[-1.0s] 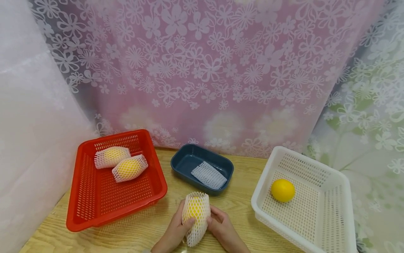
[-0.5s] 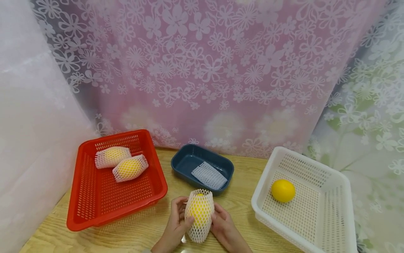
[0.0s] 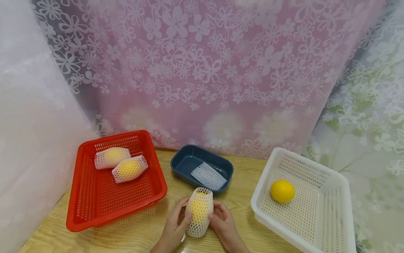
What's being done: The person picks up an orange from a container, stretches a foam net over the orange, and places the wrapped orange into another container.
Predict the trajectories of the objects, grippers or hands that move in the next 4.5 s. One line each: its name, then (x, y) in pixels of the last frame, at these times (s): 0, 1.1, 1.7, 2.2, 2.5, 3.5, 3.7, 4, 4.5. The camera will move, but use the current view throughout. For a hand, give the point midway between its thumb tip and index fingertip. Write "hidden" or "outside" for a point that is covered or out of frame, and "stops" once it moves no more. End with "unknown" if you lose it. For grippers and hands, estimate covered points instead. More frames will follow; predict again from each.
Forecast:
orange wrapped in white foam net: (199, 211) (196, 219) (195, 224) (195, 222) (193, 222) (152, 205) (141, 202) (125, 190) (120, 188)
left hand: (196, 204) (201, 209) (196, 213) (198, 213) (195, 211) (158, 196) (149, 192) (133, 184) (128, 186)
right hand: (213, 207) (212, 207) (210, 217) (210, 212) (208, 211) (170, 187) (164, 179) (159, 174) (159, 178)

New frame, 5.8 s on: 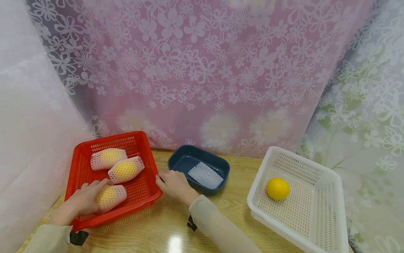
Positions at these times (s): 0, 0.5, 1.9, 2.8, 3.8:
left hand: (115, 197) (121, 195) (210, 187) (258, 197) (255, 197)
right hand: (163, 180) (163, 180) (216, 181) (297, 193) (300, 197)

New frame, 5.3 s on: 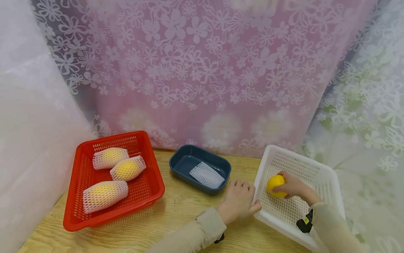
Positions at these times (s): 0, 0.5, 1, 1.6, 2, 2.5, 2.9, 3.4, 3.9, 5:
orange: (278, 186) (285, 179) (270, 178) (232, 193) (208, 206) (198, 211) (202, 215) (204, 212) (203, 215) (201, 219)
left hand: (257, 196) (263, 191) (262, 179) (233, 188) (213, 199) (208, 208) (211, 217) (209, 211) (209, 216) (211, 217)
right hand: (278, 183) (285, 176) (268, 176) (230, 191) (208, 204) (208, 205) (204, 208) (207, 208) (206, 211) (214, 206)

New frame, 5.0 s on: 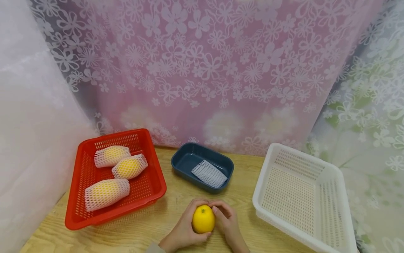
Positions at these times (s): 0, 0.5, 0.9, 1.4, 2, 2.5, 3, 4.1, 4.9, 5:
white foam net: (210, 174) (210, 174) (210, 174) (207, 172) (206, 172) (206, 164) (206, 178) (204, 198) (201, 203) (199, 207)
left hand: (213, 216) (214, 216) (213, 216) (214, 215) (214, 216) (214, 213) (212, 210) (208, 205) (200, 197) (200, 196)
right hand: (216, 205) (215, 202) (213, 182) (212, 173) (215, 172) (216, 166) (215, 184) (211, 201) (211, 208) (210, 209)

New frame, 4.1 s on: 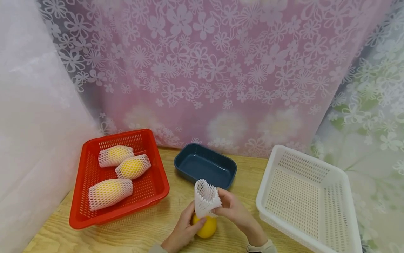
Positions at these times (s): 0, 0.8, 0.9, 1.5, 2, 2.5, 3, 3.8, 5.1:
white foam net: (206, 199) (204, 203) (202, 208) (202, 218) (206, 217) (204, 218) (212, 216) (213, 215) (206, 218)
left hand: (210, 206) (203, 198) (203, 197) (208, 196) (205, 194) (206, 198) (211, 204) (204, 198) (198, 203)

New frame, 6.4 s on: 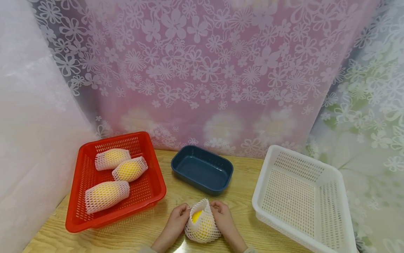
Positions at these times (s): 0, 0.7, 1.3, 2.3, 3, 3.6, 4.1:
orange: (202, 223) (202, 223) (202, 223) (204, 223) (197, 216) stops
left hand: (196, 212) (194, 212) (193, 205) (209, 222) (205, 215) stops

